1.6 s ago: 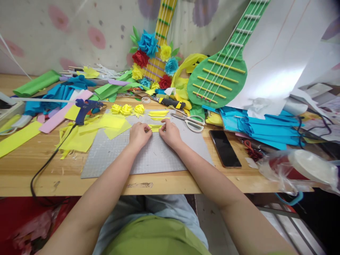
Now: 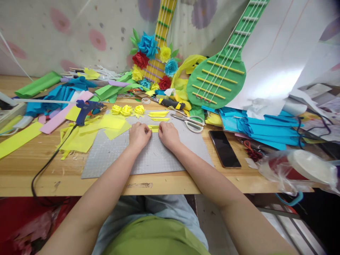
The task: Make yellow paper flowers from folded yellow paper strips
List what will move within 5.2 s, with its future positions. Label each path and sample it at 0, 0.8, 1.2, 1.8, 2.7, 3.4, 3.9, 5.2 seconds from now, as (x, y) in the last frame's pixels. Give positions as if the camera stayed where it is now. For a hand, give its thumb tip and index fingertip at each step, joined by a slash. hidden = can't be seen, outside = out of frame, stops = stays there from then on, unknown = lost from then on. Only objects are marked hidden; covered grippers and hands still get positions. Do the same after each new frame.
folded yellow paper strip: (154, 129) (156, 129) (155, 129) (157, 131) (158, 132) (158, 132) (159, 133) (160, 126)
left hand: (150, 130)/(149, 131) (151, 130)/(152, 130) (145, 131)/(150, 129) (153, 127)/(150, 126) (153, 133)/(155, 131) (155, 133)/(158, 132) (158, 135)/(159, 128) (160, 127)/(155, 127)
right hand: (160, 129)/(159, 128) (164, 131)/(159, 127) (166, 131)/(160, 127) (162, 126)/(162, 125) (165, 132)/(160, 131) (160, 133)/(160, 131) (163, 133)/(159, 130) (158, 125)/(162, 120)

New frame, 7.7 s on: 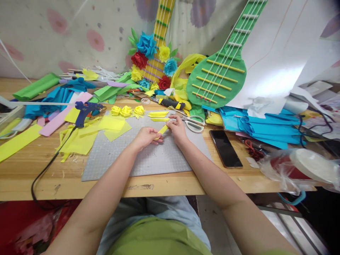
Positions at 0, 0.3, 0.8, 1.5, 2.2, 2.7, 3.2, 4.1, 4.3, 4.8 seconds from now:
left hand: (164, 135)/(161, 135) (163, 135)/(161, 135) (165, 130)/(162, 133) (163, 129)/(160, 133) (160, 126)/(158, 130) (163, 129)/(160, 131) (163, 131)/(158, 135) (160, 130)/(153, 135) (155, 119)/(150, 124) (159, 116)/(161, 110)
right hand: (166, 122)/(169, 118) (167, 120)/(168, 117) (162, 123)/(168, 118) (167, 120)/(174, 117) (166, 121)/(173, 117) (159, 126)/(167, 118) (165, 121)/(173, 118) (168, 121)/(174, 119) (171, 120)/(177, 119) (174, 119)/(179, 117)

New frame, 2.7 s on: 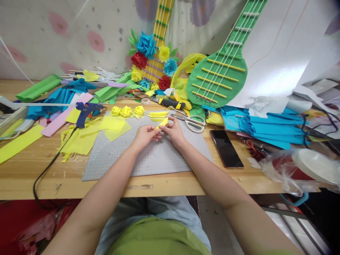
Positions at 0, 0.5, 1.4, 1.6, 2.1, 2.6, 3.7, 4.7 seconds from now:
folded yellow paper strip: (158, 113) (158, 113) (158, 113) (158, 113) (158, 113) (159, 112) (159, 125) (162, 128)
left hand: (162, 129)/(160, 131) (162, 131)/(157, 135) (160, 130)/(153, 135) (155, 119)/(150, 124) (159, 116)/(161, 110) (157, 113)/(156, 109) (159, 131)/(156, 126) (162, 127)/(164, 125)
right hand: (159, 126)/(166, 119) (165, 122)/(173, 118) (167, 121)/(174, 119) (171, 120)/(177, 119) (174, 119)/(179, 117) (173, 120)/(178, 118) (167, 125)/(169, 117) (165, 124)/(170, 117)

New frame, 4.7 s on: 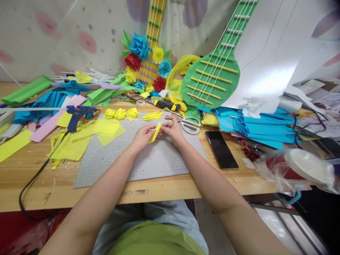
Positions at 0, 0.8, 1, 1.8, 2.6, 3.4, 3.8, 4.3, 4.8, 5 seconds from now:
folded yellow paper strip: (156, 132) (155, 135) (155, 135) (156, 130) (157, 128) (160, 126) (160, 127) (159, 127) (156, 127) (156, 127)
left hand: (157, 130)/(159, 127) (158, 131)/(161, 129) (158, 131)/(161, 129) (158, 128)/(159, 132) (160, 134)/(160, 135) (160, 130)/(156, 137) (158, 128)/(161, 135) (159, 131)/(157, 136) stops

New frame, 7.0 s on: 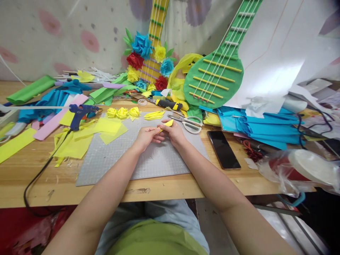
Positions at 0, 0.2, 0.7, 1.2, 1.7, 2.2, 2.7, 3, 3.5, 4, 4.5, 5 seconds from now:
folded yellow paper strip: (165, 125) (164, 126) (158, 124) (161, 127) (159, 124) (157, 124) (157, 124) (157, 124) (157, 124) (155, 126) (155, 127) (159, 126)
folded yellow paper strip: (166, 125) (164, 125) (158, 123) (161, 127) (159, 123) (158, 123) (158, 123) (158, 123) (157, 123) (155, 124) (155, 126) (159, 125)
folded yellow paper strip: (154, 114) (154, 114) (154, 114) (154, 114) (154, 114) (154, 114) (152, 111) (149, 112) (157, 121) (154, 119) (156, 117) (165, 123)
left hand: (162, 129)/(163, 131) (161, 129)/(163, 131) (155, 128)/(156, 130) (156, 130)/(158, 132) (154, 125)/(154, 130) (150, 118)/(150, 114) (146, 116)/(147, 116) (143, 117)/(144, 118) (150, 127)/(152, 126) (148, 127)/(149, 125) (151, 129)/(153, 122) (154, 131)/(153, 127)
right hand: (159, 125)/(163, 122) (162, 122)/(165, 122) (175, 115)/(176, 117) (166, 121)/(170, 120) (171, 119)/(173, 118) (172, 120)/(174, 118) (172, 121)/(172, 119) (172, 122)/(172, 119) (160, 122)/(164, 120) (162, 123)/(166, 120) (159, 121)/(163, 121) (164, 126)/(166, 121)

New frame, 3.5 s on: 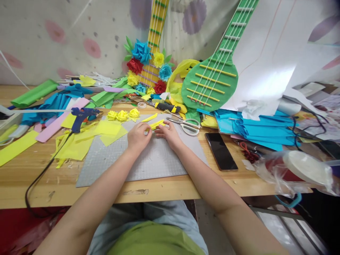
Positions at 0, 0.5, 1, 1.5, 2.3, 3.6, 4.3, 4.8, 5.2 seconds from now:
folded yellow paper strip: (156, 127) (155, 128) (155, 130) (158, 129) (156, 133) (154, 133) (154, 135) (153, 135) (157, 131)
folded yellow paper strip: (156, 126) (155, 126) (154, 129) (158, 128) (156, 132) (154, 132) (154, 133) (153, 134) (157, 130)
folded yellow paper strip: (156, 124) (153, 122) (155, 120) (164, 125) (157, 127) stops
left hand: (149, 130)/(151, 128) (148, 129)/(148, 128) (150, 131)/(152, 125) (153, 134)/(152, 130) (153, 132)/(152, 129) (155, 127)/(156, 129) (157, 128)/(157, 130) (155, 128)/(155, 130) (159, 130)/(160, 135)
right hand: (159, 125)/(163, 123) (161, 126)/(165, 123) (158, 124)/(162, 123) (163, 128)/(165, 123) (157, 128)/(162, 126) (155, 130)/(158, 128) (157, 129)/(161, 126) (157, 127)/(162, 125) (159, 126)/(163, 123)

